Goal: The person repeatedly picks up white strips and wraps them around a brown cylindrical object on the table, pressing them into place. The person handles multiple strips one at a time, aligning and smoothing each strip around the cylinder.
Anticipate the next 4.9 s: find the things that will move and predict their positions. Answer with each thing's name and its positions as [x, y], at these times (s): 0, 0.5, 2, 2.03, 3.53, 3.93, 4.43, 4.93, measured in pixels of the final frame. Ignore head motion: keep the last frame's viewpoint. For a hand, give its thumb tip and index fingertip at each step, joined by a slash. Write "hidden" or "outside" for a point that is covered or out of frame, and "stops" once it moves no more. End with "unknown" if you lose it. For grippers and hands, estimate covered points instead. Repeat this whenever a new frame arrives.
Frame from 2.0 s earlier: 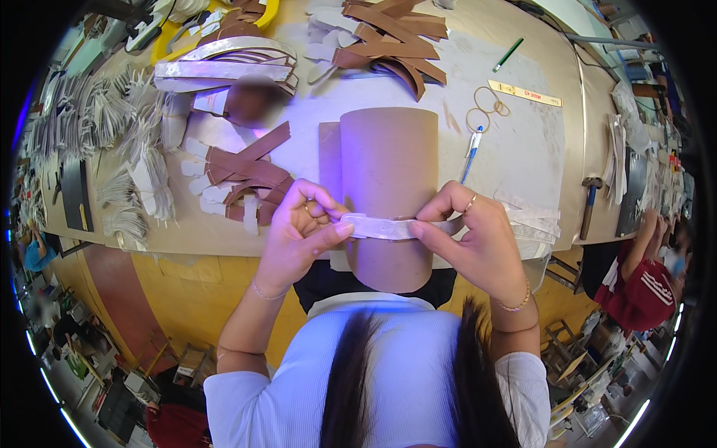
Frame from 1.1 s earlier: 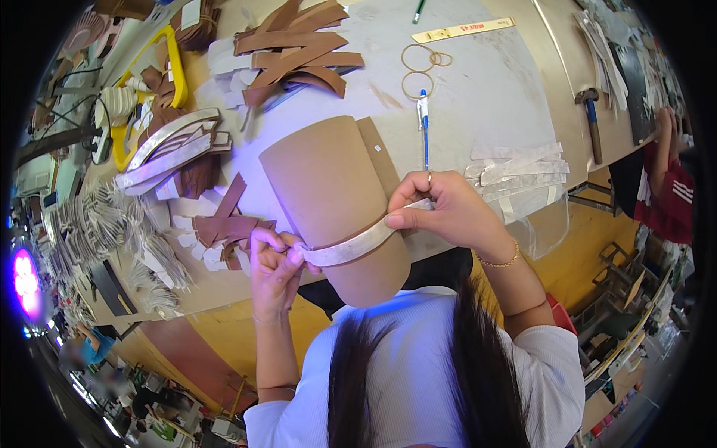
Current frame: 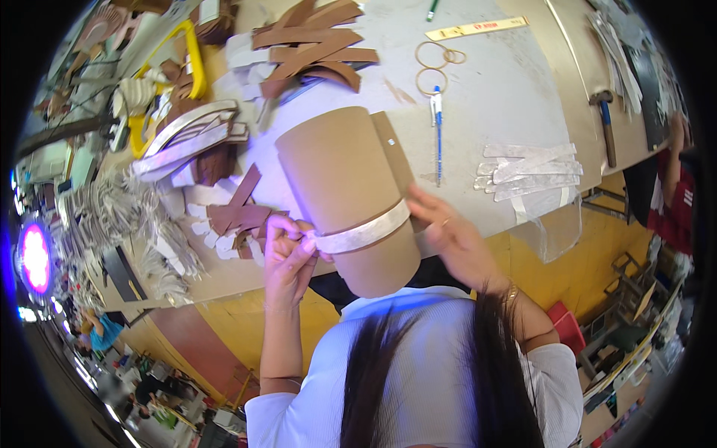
white strip: [365, 234] [401, 209] [197, 184] [193, 172] hidden hidden hidden hidden
brown leather strip: [369, 243] [397, 201] [203, 192] [198, 178] hidden hidden hidden hidden
white strip: hidden hidden hidden hidden [519, 154] [520, 155] [424, 57] [409, 52]
brown leather strip: hidden hidden hidden hidden hidden [305, 40] [312, 53] [282, 46]
left hand: [310, 242]/[293, 230] [313, 239]/[289, 223] [136, 217]/[133, 192] [124, 210]/[121, 186] [261, 107]/[257, 89] [262, 69]/[269, 62] [272, 72]/[262, 85] [238, 52]/[237, 65]
right hand: [425, 231]/[418, 191] [359, 312]/[339, 230] [433, 239]/[442, 170] [438, 239]/[451, 167] [522, 174]/[522, 166] [529, 165]/[530, 164] [424, 73]/[426, 56] [353, 69]/[348, 66]

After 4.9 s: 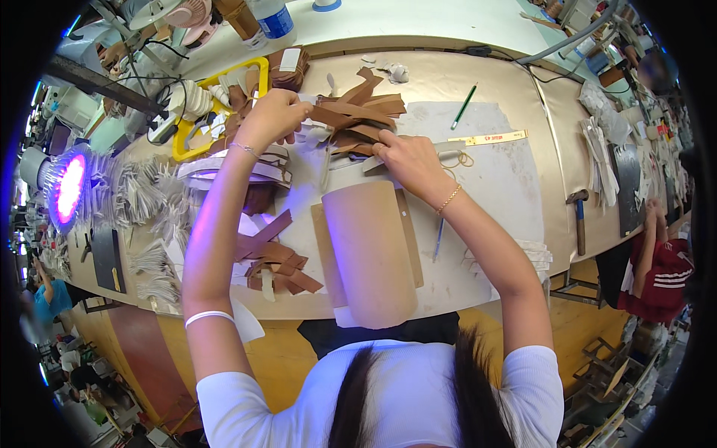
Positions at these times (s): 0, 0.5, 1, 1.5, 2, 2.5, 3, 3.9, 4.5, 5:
white strip: [431, 151] [378, 117] [429, 112] [411, 248] [346, 291] [343, 287] [359, 285] [362, 283] [384, 284] [374, 288]
brown leather strip: [342, 120] [347, 113] [393, 181] [389, 275] [338, 283] [337, 283] [357, 278] [364, 276] [377, 279] [371, 282]
left hand: [307, 110]/[301, 121] [331, 118]/[322, 131] [341, 217]/[360, 207] [347, 282]/[348, 268] [321, 271]/[344, 271] [338, 291]/[346, 272] [333, 287]/[340, 271] [340, 283]/[324, 269] [321, 287]/[305, 272] [324, 283]/[308, 271]
right hand: [387, 155]/[384, 152] [386, 123]/[372, 108] [437, 120]/[439, 112] [434, 247]/[432, 241] [359, 289]/[368, 282] [357, 284]/[367, 277] [378, 285]/[385, 273] [381, 282]/[398, 276] [414, 283]/[427, 276] [404, 275]/[411, 278]

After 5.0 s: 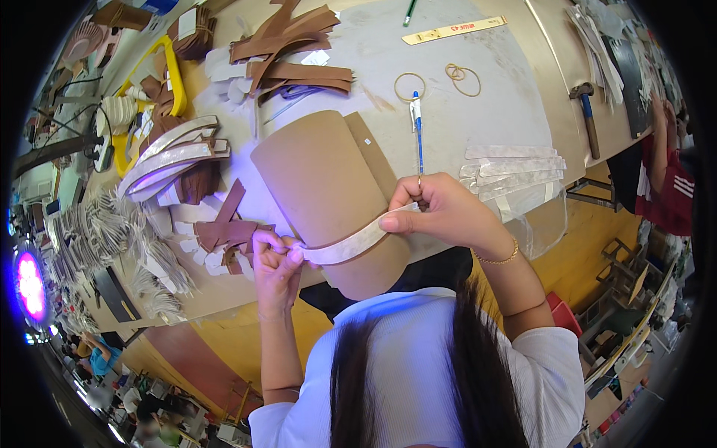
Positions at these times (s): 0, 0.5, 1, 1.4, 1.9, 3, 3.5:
white strip: [354, 243] [352, 254] [368, 240] [384, 213] [350, 241] [152, 153] [152, 153]
brown leather strip: [351, 235] [355, 261] [363, 232] [381, 205] [353, 249] [154, 159] [154, 159]
left hand: [298, 252]/[278, 242] [300, 254]/[279, 245] [302, 256]/[282, 245] [298, 259]/[274, 247] [305, 253]/[283, 241] [109, 180]/[104, 176] [267, 111]/[252, 100]
right hand: [383, 224]/[394, 222] [385, 217]/[391, 219] [414, 188]/[427, 182] [336, 323]/[308, 267] [418, 278]/[379, 211] [513, 172]/[512, 162] [546, 166]/[542, 158]

